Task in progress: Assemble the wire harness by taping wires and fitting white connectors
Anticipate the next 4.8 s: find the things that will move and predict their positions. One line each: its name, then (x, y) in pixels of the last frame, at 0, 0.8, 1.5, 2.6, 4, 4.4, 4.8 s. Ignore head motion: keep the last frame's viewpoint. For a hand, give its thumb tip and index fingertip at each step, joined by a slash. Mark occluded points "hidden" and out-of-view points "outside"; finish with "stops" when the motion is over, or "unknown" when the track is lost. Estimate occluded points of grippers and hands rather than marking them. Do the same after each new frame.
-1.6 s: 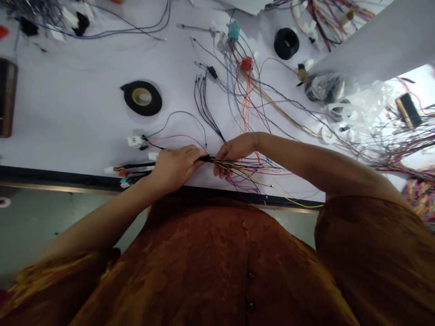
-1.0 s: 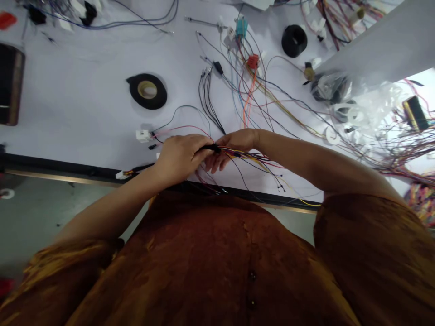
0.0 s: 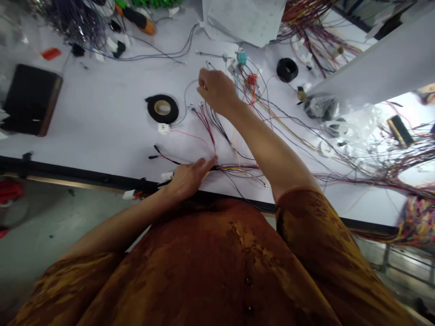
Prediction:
left hand: (208, 172)/(213, 161) (206, 170)/(208, 165) (205, 169)/(208, 164) (206, 171)/(205, 163) (203, 98)/(198, 107) (184, 116)/(177, 131) (183, 113)/(178, 125)
right hand: (202, 92)/(203, 92) (213, 128)/(212, 128) (169, 127)/(164, 128) (179, 127)/(167, 119) (220, 146)/(215, 140) (226, 135)/(223, 142) (224, 138)/(224, 142)

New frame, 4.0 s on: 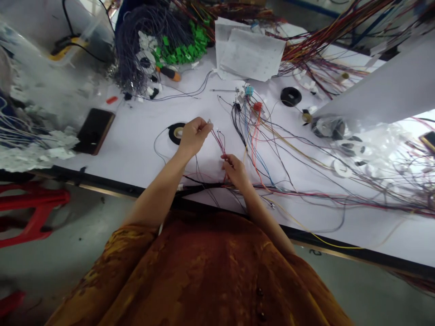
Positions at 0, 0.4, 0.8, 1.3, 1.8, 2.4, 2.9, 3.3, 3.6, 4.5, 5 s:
multicolored wire harness: (224, 185) (223, 184) (221, 183) (221, 183) (214, 184) (216, 185) (216, 183) (213, 181) (215, 181) (218, 182) (218, 184)
left hand: (211, 125)/(206, 132) (193, 141)/(187, 152) (193, 138)/(189, 147) (198, 138)/(195, 144) (193, 137)/(189, 145) (195, 142)/(192, 148) (193, 145)/(191, 145) (188, 143)/(188, 143) (191, 145)/(190, 147) (196, 147)/(197, 148) (198, 150)/(193, 149)
right hand: (225, 164)/(221, 159) (230, 154)/(227, 160) (228, 157)/(228, 161) (228, 158)/(225, 162) (211, 167)/(213, 167) (208, 159)/(203, 166) (200, 142)/(201, 145) (195, 151)/(197, 155) (195, 149)/(199, 154) (200, 151)/(201, 156) (210, 146)/(208, 148)

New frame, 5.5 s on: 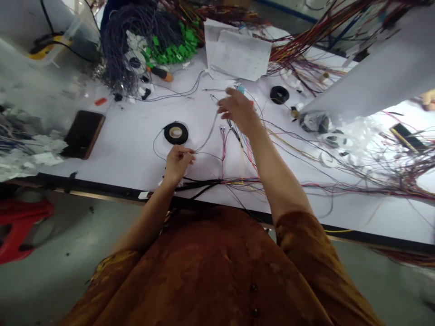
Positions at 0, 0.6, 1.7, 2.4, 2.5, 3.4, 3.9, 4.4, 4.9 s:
left hand: (192, 155)/(189, 152) (191, 162)/(191, 163) (241, 129)/(241, 131) (231, 103)/(234, 104) (230, 104)/(232, 103) (227, 109)/(223, 92) (229, 101)/(227, 104) (202, 127)/(201, 135) (232, 139)/(231, 145)
right hand: (224, 102)/(225, 100) (243, 145)/(241, 141) (244, 143)/(242, 141) (242, 152)/(235, 152) (242, 153)/(234, 153) (239, 154)/(231, 154) (237, 154)/(233, 151) (258, 143)/(250, 150) (251, 147)/(246, 151)

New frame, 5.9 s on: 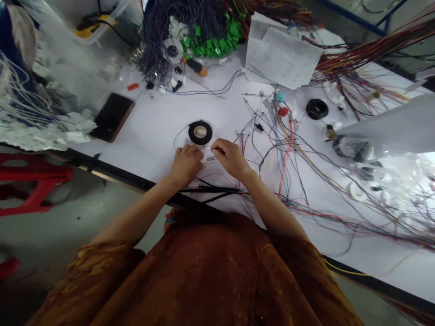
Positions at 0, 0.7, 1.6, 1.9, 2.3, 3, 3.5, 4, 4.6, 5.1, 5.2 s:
black tape roll with tan core: (200, 132) (200, 132) (200, 132) (200, 132) (200, 132) (226, 140) (234, 149) (236, 147) (222, 162) (238, 164) (223, 159)
multicolored wire harness: (235, 191) (237, 189) (238, 187) (235, 189) (235, 190) (235, 190) (238, 191) (238, 191) (221, 189) (236, 191) (230, 192)
small white connector: (203, 160) (209, 148) (213, 151) (207, 149) (202, 150) (202, 149) (206, 151) (208, 145) (213, 138) stops
left hand: (203, 163)/(203, 158) (210, 146)/(209, 145) (215, 151)/(213, 151) (212, 149)/(210, 149) (208, 146)/(206, 150) (215, 148)/(211, 141) (215, 151)/(213, 144) (211, 143)/(211, 144) (220, 137)/(217, 142) (220, 140)/(216, 142) (223, 140)/(218, 142)
right hand: (213, 150)/(213, 153) (219, 149)/(218, 155) (221, 152)/(221, 157) (216, 154)/(216, 158) (217, 146)/(219, 153) (229, 135)/(227, 128) (236, 144)/(233, 136) (237, 142)/(233, 136) (222, 171)/(222, 158) (235, 166)/(236, 155) (229, 170)/(233, 159)

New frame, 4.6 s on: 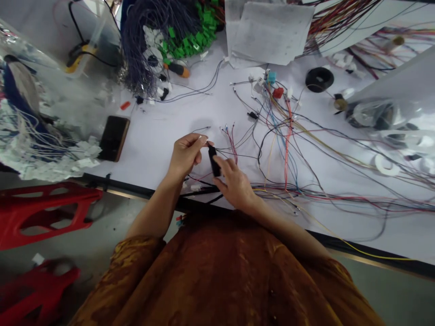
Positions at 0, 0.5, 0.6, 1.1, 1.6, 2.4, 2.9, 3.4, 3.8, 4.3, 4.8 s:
black tape roll with tan core: (215, 161) (233, 160) (215, 159) (243, 149) (223, 151) (237, 146) (250, 157) (236, 149) (225, 159) (249, 149) (259, 156)
multicolored wire harness: (221, 188) (236, 188) (229, 190) (242, 187) (239, 190) (247, 189) (243, 185) (249, 184) (245, 187) (244, 183) (244, 183)
small white connector: (203, 139) (203, 141) (202, 139) (206, 147) (209, 143) (215, 151) (202, 143) (233, 187) (232, 196) (191, 148) (206, 144)
left hand: (208, 136)/(209, 141) (208, 139)/(207, 142) (211, 138)/(209, 142) (215, 149)/(214, 142) (230, 145)/(228, 150) (229, 150)/(228, 156) (232, 148)/(232, 151) (240, 170)/(246, 168) (234, 179)/(242, 180) (223, 154)/(224, 158) (240, 157)/(240, 154)
right hand: (218, 170)/(217, 157) (231, 162)/(231, 150) (225, 168)/(228, 155) (246, 148)/(248, 146) (233, 168)/(235, 153) (241, 141)/(244, 137) (250, 161)/(256, 149) (247, 150)/(247, 144) (223, 155)/(227, 145) (254, 150)/(261, 145) (261, 156)/(263, 147)

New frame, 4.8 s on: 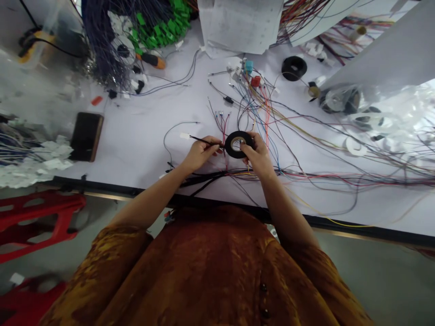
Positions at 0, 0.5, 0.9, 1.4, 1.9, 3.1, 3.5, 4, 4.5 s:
black tape roll with tan core: (239, 144) (219, 161) (220, 135) (213, 136) (236, 147) (216, 137) (211, 98) stops
multicolored wire harness: (227, 172) (214, 172) (226, 169) (227, 171) (225, 169) hidden (224, 168) (224, 168) (218, 171)
small white connector: (185, 136) (200, 91) (209, 105) (217, 181) (177, 129) hidden (185, 132) (194, 124) (178, 138)
left hand: (221, 146)/(221, 144) (226, 130)/(220, 137) (228, 136)/(226, 142) (219, 159)/(226, 159) (214, 141)/(215, 145) unknown
right hand: (241, 144)/(243, 136) (219, 168)/(222, 144) (227, 152)/(223, 146) (212, 134)/(219, 128) (239, 146)/(241, 138) (201, 117)/(207, 125) (213, 112)/(212, 121) (214, 144)/(217, 150) (210, 148)/(211, 142)

